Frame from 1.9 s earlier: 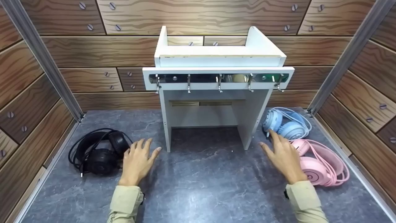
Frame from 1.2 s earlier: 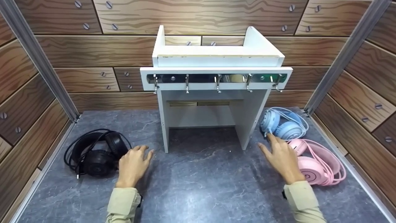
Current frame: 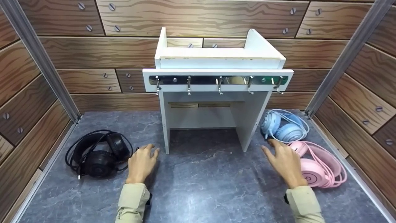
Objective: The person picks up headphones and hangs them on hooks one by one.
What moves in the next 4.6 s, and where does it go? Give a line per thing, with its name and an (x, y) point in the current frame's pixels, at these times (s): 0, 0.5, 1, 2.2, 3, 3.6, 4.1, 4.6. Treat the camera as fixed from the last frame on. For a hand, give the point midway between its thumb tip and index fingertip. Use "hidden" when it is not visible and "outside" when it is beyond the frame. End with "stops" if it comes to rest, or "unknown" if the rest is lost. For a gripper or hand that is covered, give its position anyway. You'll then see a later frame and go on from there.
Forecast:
left hand: (164, 150) (164, 149) (166, 148) (169, 150) (170, 152) (173, 154) (175, 156) (174, 153)
right hand: (269, 145) (270, 146) (272, 147) (270, 150) (272, 150) (273, 150) stops

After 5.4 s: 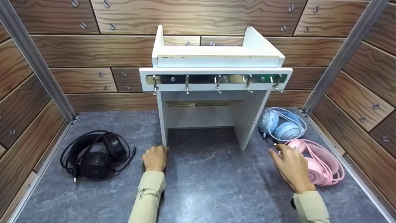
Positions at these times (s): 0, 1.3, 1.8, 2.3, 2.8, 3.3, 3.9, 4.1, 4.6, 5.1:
right hand: (275, 150) (281, 151) (280, 151) (285, 153) (287, 153) (290, 153) (294, 155) (296, 155) (298, 155) (301, 156)

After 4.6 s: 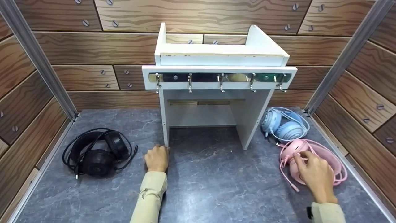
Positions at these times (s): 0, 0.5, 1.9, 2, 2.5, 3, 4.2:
right hand: (301, 155) (303, 156) (310, 161) (310, 161) (314, 163) (322, 163) (330, 166)

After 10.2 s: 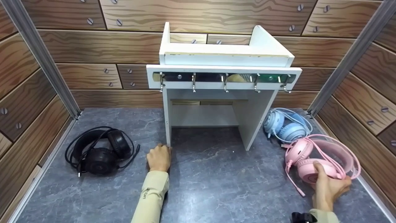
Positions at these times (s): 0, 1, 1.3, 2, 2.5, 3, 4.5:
pink headphones: (323, 160) (326, 157) (327, 156) (325, 153) (324, 151) (324, 150) (324, 147)

